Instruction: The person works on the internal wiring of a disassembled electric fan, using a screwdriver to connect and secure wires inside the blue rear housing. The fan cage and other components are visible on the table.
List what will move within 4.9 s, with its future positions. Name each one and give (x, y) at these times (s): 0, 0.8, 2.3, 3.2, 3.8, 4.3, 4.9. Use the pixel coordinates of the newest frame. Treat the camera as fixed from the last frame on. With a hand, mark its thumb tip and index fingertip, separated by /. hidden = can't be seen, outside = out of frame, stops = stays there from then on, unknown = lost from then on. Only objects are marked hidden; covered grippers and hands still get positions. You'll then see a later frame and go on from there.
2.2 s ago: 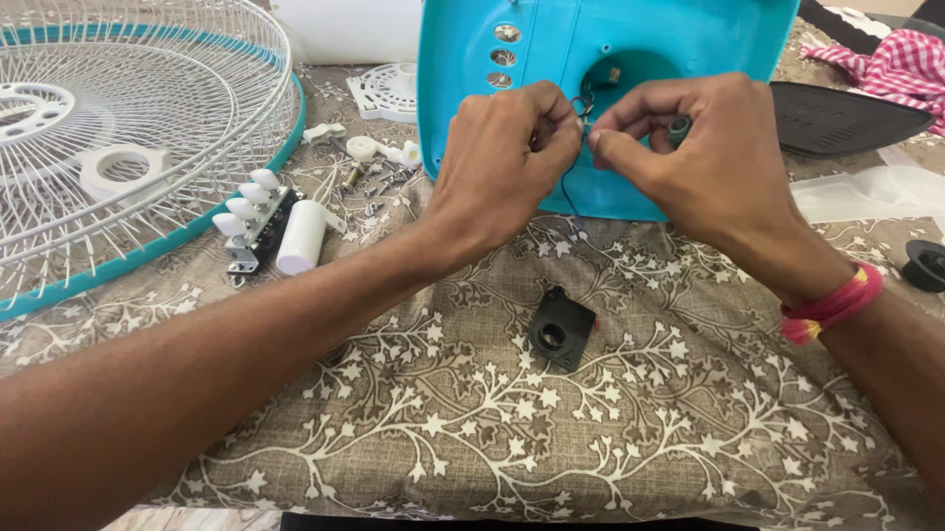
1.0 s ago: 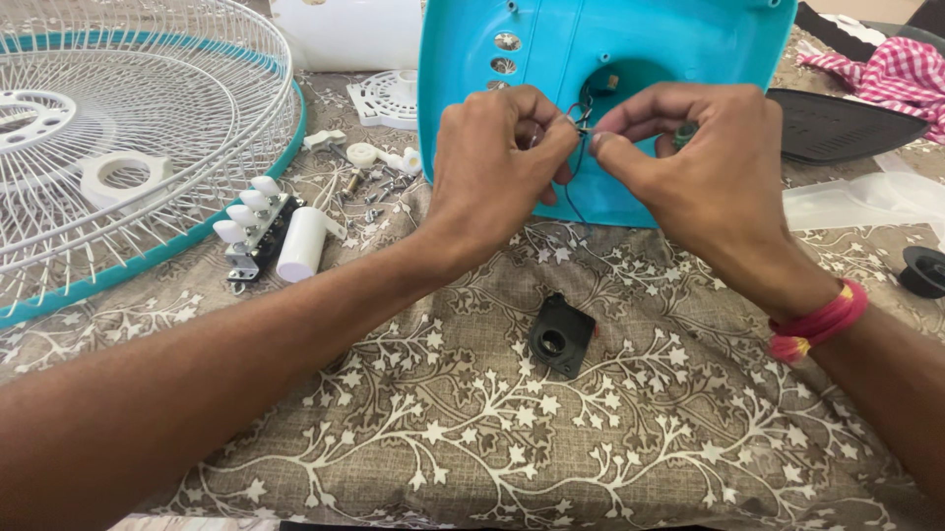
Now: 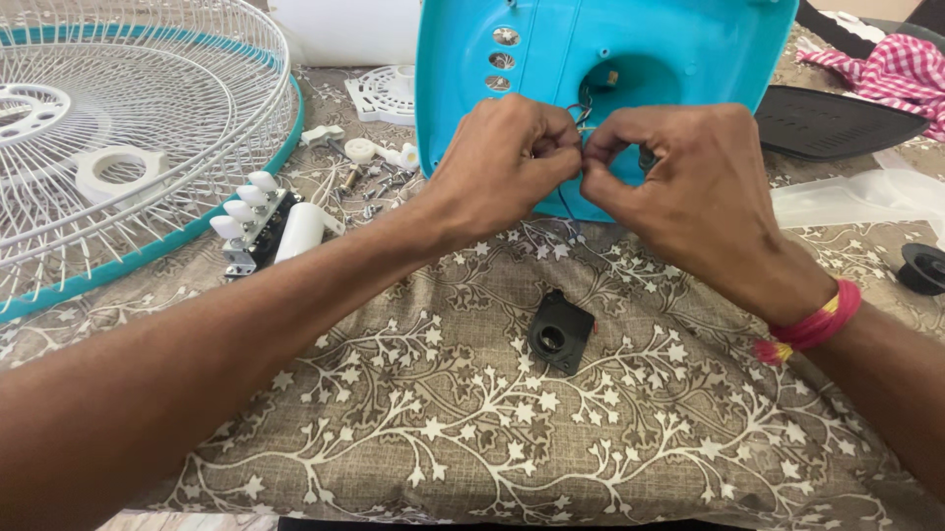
green-handled screwdriver: (650, 156) (672, 140) (684, 134) (667, 148) (669, 146) (653, 160) (680, 185)
bundle of thin fan wires: (582, 133) (593, 146) (585, 121) (584, 135) (582, 135) (582, 135) (602, 118)
left hand: (567, 158)/(560, 164) (576, 158)/(580, 178) (576, 122)/(575, 139) (568, 148)/(563, 153) (561, 151)/(554, 156) (557, 168)/(555, 171) (571, 166)/(593, 169)
right hand: (591, 165)/(597, 161) (612, 152)/(606, 163) (603, 125)/(605, 120) (597, 164)/(591, 169) (594, 166)/(590, 166) (595, 180)/(588, 178) (609, 150)/(596, 171)

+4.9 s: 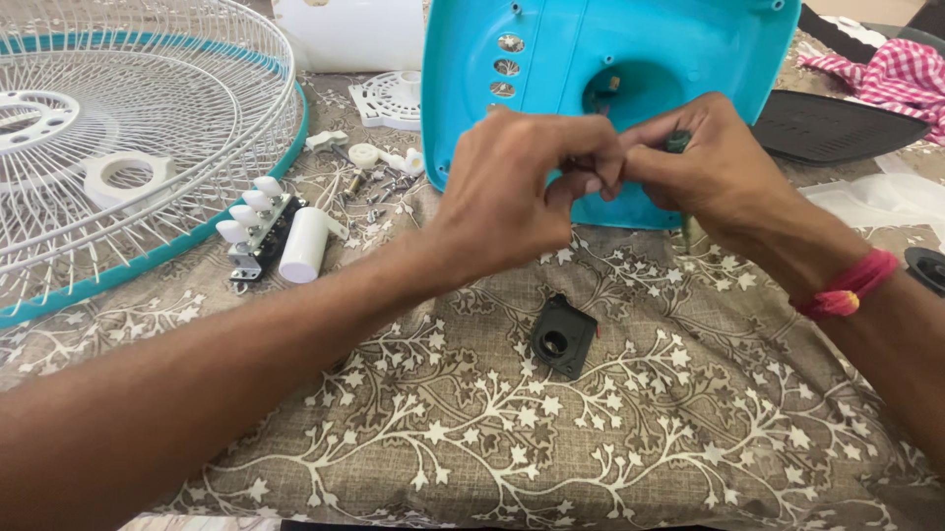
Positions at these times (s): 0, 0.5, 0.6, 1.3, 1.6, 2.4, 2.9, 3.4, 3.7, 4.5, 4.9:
green-handled screwdriver: (684, 192) (705, 126) (695, 139) (669, 152) (668, 152) (673, 221) (668, 236) (655, 240) (652, 244) (655, 232) (692, 213)
bundle of thin fan wires: (605, 125) (590, 137) (592, 139) (589, 136) (588, 136) (602, 163) (610, 149) (606, 136) (604, 122) (631, 130) (615, 135)
left hand: (574, 174)/(596, 177) (571, 155)/(578, 148) (575, 154)/(578, 146) (572, 164)/(571, 164) (573, 168)/(569, 166) (578, 154)/(591, 142) (596, 149)/(594, 142) (594, 146)/(596, 144) (596, 153)/(593, 154) (623, 163)/(619, 162) (596, 136)/(604, 139)
right hand: (612, 157)/(600, 178) (624, 139)/(615, 150) (612, 158)/(612, 157) (603, 172)/(599, 180) (599, 174)/(596, 179) (618, 153)/(611, 172) (618, 154)/(611, 155) (611, 146)/(606, 151) (609, 150)/(605, 152) (630, 139)/(642, 150) (653, 112)/(634, 149)

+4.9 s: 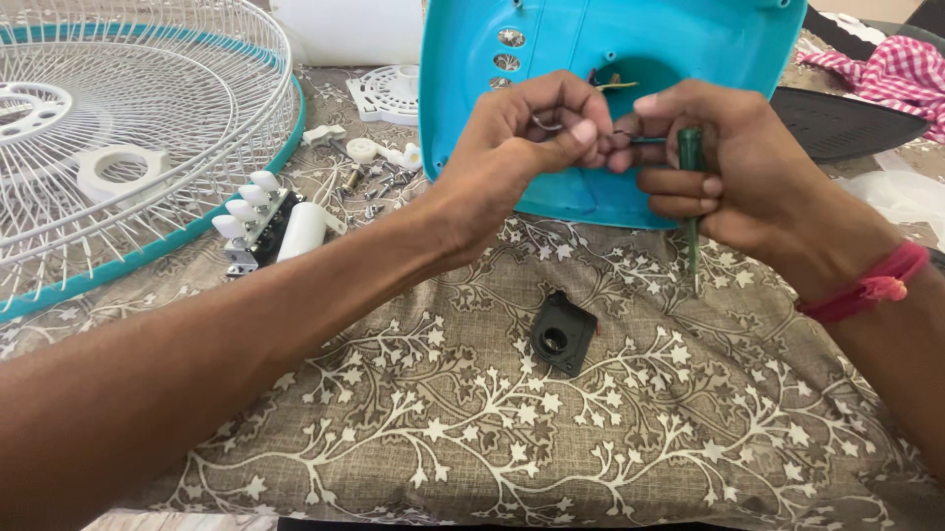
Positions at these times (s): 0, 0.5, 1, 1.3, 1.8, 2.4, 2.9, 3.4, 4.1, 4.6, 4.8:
green-handled screwdriver: (691, 209) (705, 128) (693, 131) (693, 134) (683, 134) (686, 132) (678, 138) (677, 143) (680, 134) (705, 185) (706, 161)
bundle of thin fan wires: (616, 130) (594, 110) (585, 111) (587, 113) (590, 115) (591, 114) (594, 118) (604, 122) (633, 130) (590, 97) (601, 107)
blue plastic fan housing: (607, 78) (607, 78) (607, 78) (607, 78) (607, 78) (607, 78) (607, 78) (607, 78) (633, 82) (610, 81) (610, 81)
left hand: (597, 130)/(604, 134) (592, 117)/(584, 118) (574, 117)/(566, 137) (576, 122)/(571, 121) (577, 131)/(573, 133) (577, 129)/(574, 133) (581, 144)/(577, 142) (577, 136)/(592, 148) (640, 159)/(580, 163) (612, 172)/(608, 165) (605, 185)/(613, 179)
right hand: (654, 107)/(634, 145) (607, 130)/(605, 124) (594, 144)/(603, 141) (604, 136)/(600, 129) (608, 141)/(603, 149) (611, 143)/(604, 154) (615, 150)/(608, 164) (604, 143)/(593, 160) (614, 121)/(606, 131) (682, 51)/(648, 75) (768, 3)/(728, 64)

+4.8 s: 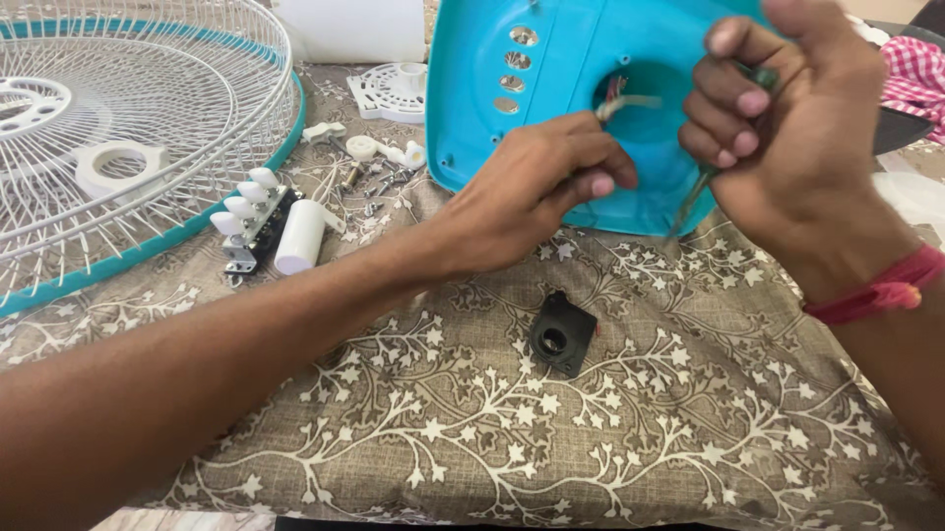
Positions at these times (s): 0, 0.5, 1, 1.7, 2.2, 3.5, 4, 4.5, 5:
green-handled screwdriver: (713, 162) (694, 157) (672, 169) (637, 183) (635, 188) (633, 188) (635, 185) (632, 187) (614, 206)
bundle of thin fan wires: (608, 108) (603, 148) (599, 152) (600, 150) (604, 148) (599, 147) (599, 147) (599, 146) (604, 122)
left hand: (612, 185)/(620, 180) (589, 242)/(591, 236) (571, 239)/(580, 234) (547, 232)/(558, 233) (554, 241)/(570, 226) (565, 259)/(566, 227) (566, 260)/(566, 227) (567, 263)/(569, 226) (565, 257)/(569, 236)
right hand: (777, 5)/(736, 66) (809, 22)/(770, 97) (765, 30)/(739, 114) (707, 41)/(721, 133) (692, 47)/(709, 124) (681, 62)/(705, 125) (684, 59)/(709, 126) (679, 64)/(703, 127) (636, 81)/(672, 140)

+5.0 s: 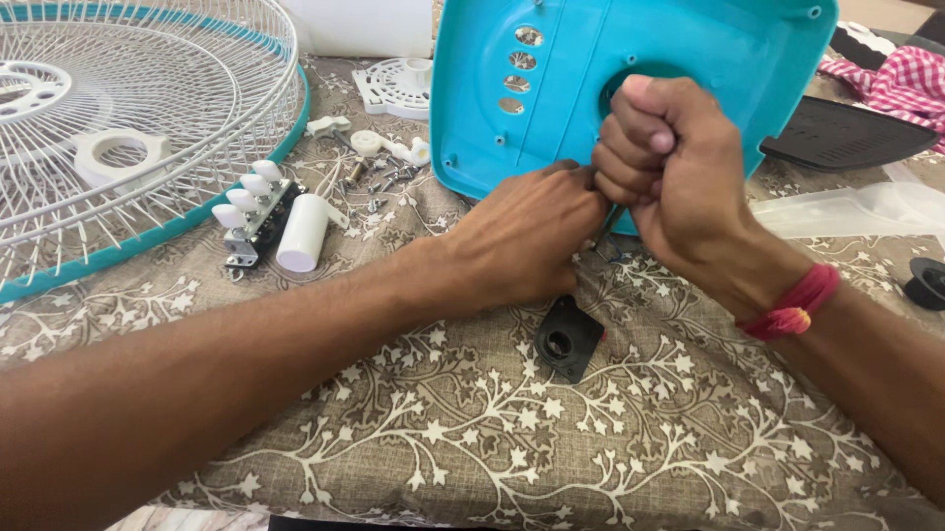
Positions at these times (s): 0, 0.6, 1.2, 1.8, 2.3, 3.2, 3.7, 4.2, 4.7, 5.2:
green-handled screwdriver: (617, 209) (602, 231) (612, 227) (593, 276) (579, 292) stops
bundle of thin fan wires: (608, 123) (615, 93) (593, 149) (601, 142) (580, 146) (589, 162) (590, 154) (589, 155) (598, 133) (590, 132)
left hand: (565, 261)/(570, 239) (559, 241)/(546, 240) (573, 214)/(568, 216) (565, 143)/(574, 159) (571, 130)/(569, 147) (586, 153)/(579, 176) (584, 141)/(570, 173) (583, 158)/(577, 181) (596, 163)/(592, 178) (581, 148)/(585, 165)
right hand: (643, 81)/(679, 143) (629, 97)/(665, 164) (667, 100)/(694, 169) (553, 309)/(568, 305) (586, 162)/(593, 149) (596, 155)/(587, 161) (605, 143)/(589, 156) (600, 134)/(577, 165) (609, 133)/(582, 171) (622, 112)/(596, 159)

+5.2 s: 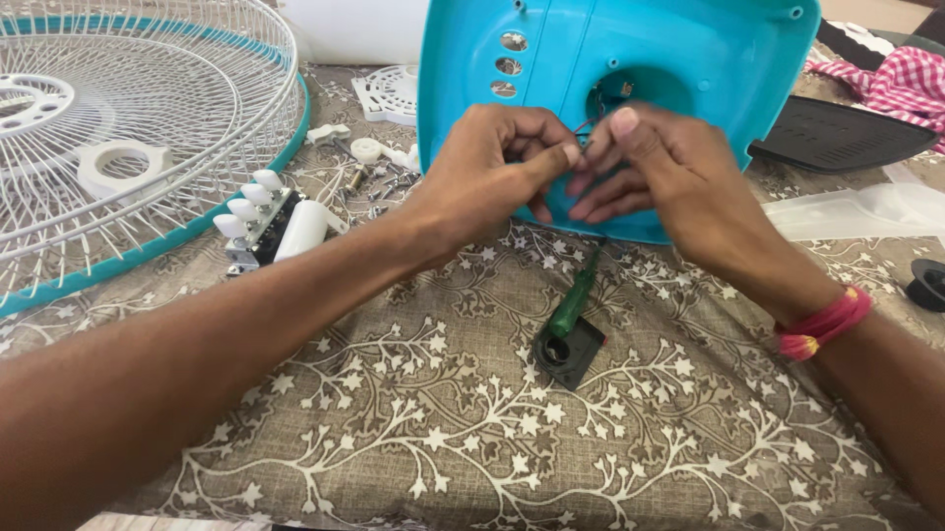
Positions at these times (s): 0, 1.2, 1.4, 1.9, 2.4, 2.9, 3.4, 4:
left hand: (577, 152)/(581, 168) (590, 170)/(576, 184) (590, 167)/(582, 179) (579, 157)/(578, 165) (584, 153)/(566, 170) (578, 137)/(574, 154) (586, 155)/(572, 161) (582, 151)/(568, 146)
right hand: (616, 116)/(593, 162) (601, 141)/(611, 167) (602, 132)/(623, 196) (595, 155)/(598, 134) (609, 131)/(606, 153) (627, 114)/(611, 158) (601, 149)/(603, 143) (604, 158)/(605, 149)

